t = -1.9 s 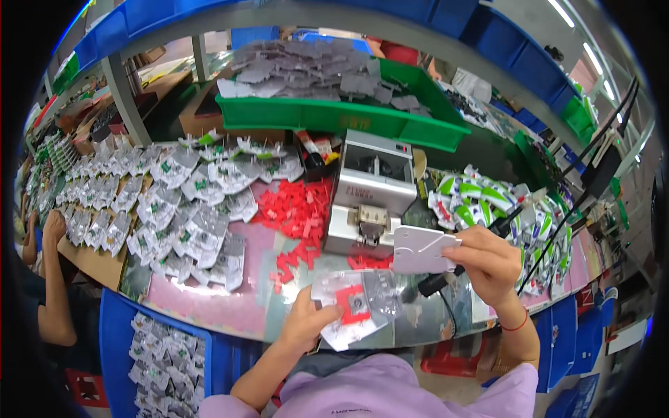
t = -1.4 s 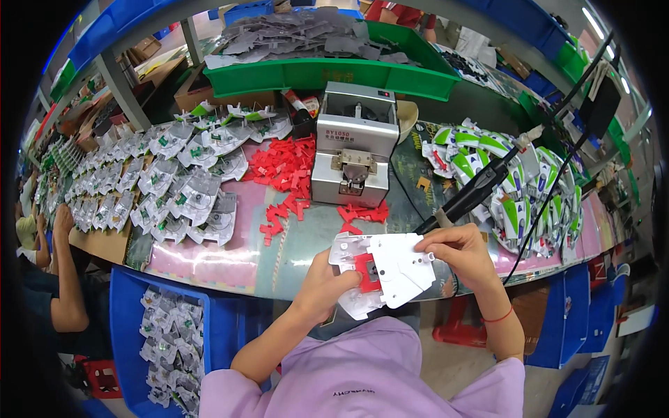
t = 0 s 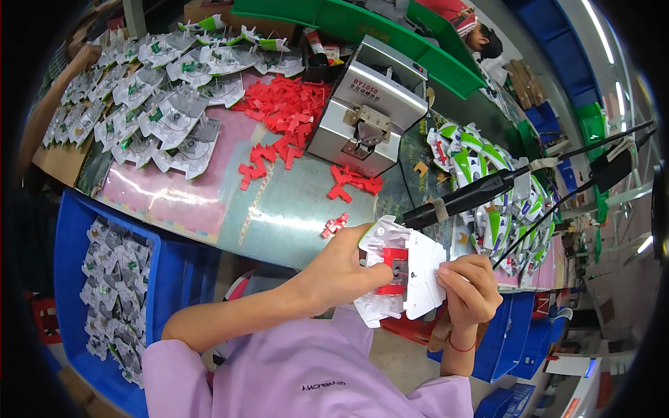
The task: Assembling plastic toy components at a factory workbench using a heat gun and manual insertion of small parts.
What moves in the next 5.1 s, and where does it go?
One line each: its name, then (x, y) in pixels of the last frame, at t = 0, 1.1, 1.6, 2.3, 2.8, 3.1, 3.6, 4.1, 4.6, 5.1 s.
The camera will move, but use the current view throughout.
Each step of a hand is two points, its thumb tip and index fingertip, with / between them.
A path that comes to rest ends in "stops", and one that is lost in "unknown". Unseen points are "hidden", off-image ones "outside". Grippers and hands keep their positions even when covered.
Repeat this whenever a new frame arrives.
white and green toy shell with red insert: (392, 272) (370, 277) (366, 268) (338, 257) (307, 227) (297, 207) (293, 195) (298, 198) (297, 200) (304, 210)
pale gray plastic cover plate: (424, 274) (396, 278) (389, 267) (361, 259) (328, 225) (318, 203) (312, 190) (318, 193) (317, 194) (326, 206)
black electric screwdriver: (465, 199) (465, 199) (465, 199) (465, 199) (457, 173) (506, 141) (463, 97) (472, 114) (471, 112) (477, 163)
left hand: (387, 272)/(396, 252) (366, 282)/(379, 251) (372, 285)/(377, 251) (352, 271)/(353, 244) (313, 236)/(313, 205) (308, 215)/(307, 188) (302, 201)/(301, 178) (307, 204)/(304, 185) (307, 204)/(303, 186) (318, 214)/(316, 193)
right hand: (438, 278)/(442, 271) (387, 321)/(399, 246) (367, 305)/(395, 242) (472, 235)/(485, 221) (414, 187)/(429, 177) (414, 137)/(419, 126) (379, 114)/(390, 112) (371, 119)/(385, 119) (377, 146)/(377, 154) (360, 207)/(374, 194)

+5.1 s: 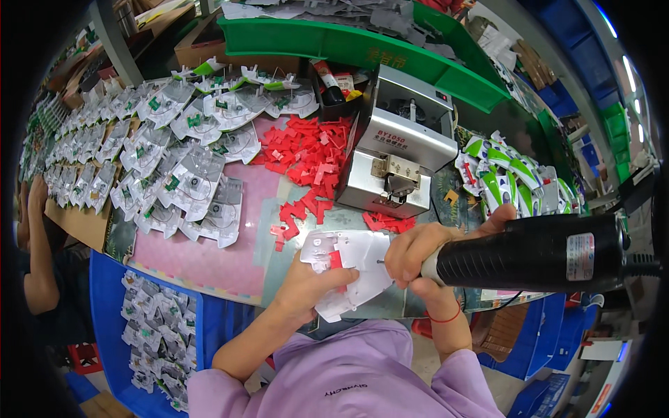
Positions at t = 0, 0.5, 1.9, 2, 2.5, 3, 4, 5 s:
white and green toy shell with red insert: (343, 270) (349, 264) (365, 279) (365, 278) (342, 259) (344, 257) (344, 267) (429, 330)
pale gray plastic cover plate: (364, 263) (369, 256) (382, 283) (381, 282) (361, 253) (364, 249) (365, 258) (435, 333)
black electric screwdriver: (512, 259) (529, 252) (509, 268) (506, 265) (503, 165) (507, 233) (514, 254) (495, 227)
left hand: (358, 274)/(352, 249) (357, 272)/(353, 255) (377, 291)/(378, 266) (376, 289)/(378, 267) (353, 264)/(351, 240) (355, 260)/(348, 238) (356, 272)/(349, 253) (417, 343)/(446, 316)
right hand: (400, 287)/(412, 271) (418, 264)/(425, 243) (403, 295)/(413, 278) (404, 293)/(412, 276) (408, 173)/(416, 170) (409, 288)/(407, 245) (453, 276)/(442, 265) (445, 332)/(440, 308)

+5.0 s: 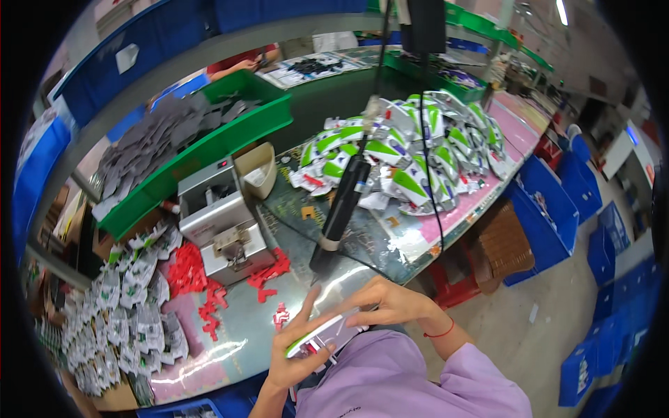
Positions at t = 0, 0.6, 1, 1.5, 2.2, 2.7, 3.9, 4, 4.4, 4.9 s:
white and green toy shell with red insert: (322, 335) (448, 280) (501, 221) (520, 187) (482, 166) hidden hidden hidden hidden hidden
pale gray plastic cover plate: (339, 333) (443, 293) (498, 230) (519, 193) hidden hidden hidden hidden hidden hidden
white toy shell with circuit board and wires: hidden hidden hidden hidden hidden hidden (144, 238) (142, 237) (166, 294) (286, 318)
left hand: (330, 350)/(331, 315) (339, 350)/(334, 312) (352, 352)/(347, 322) (367, 345)/(360, 321) (376, 340)/(382, 322) (352, 340)/(356, 315) (153, 241)/(149, 236) (147, 242)/(143, 237) (180, 328)/(176, 323) (297, 360)/(293, 356)
right hand: (351, 326)/(329, 310) (457, 287)/(442, 271) (503, 234)/(499, 224) (524, 193)/(524, 187) (484, 188)/(496, 171) (482, 228)/(493, 211) (354, 328)/(338, 333) (354, 332)/(340, 335) (342, 315)/(325, 299) (320, 301)/(307, 266)

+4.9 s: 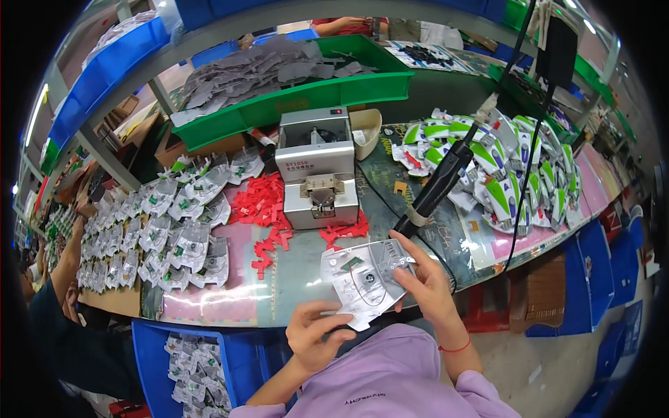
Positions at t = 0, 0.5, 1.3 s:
white toy shell with circuit board and wires: (366, 279) (378, 292) (370, 285)
left hand: (346, 325)/(347, 320) (381, 334)/(381, 296) (389, 321)/(378, 291)
right hand: (396, 274)/(393, 237) (398, 279)/(382, 247) (366, 315)/(378, 297)

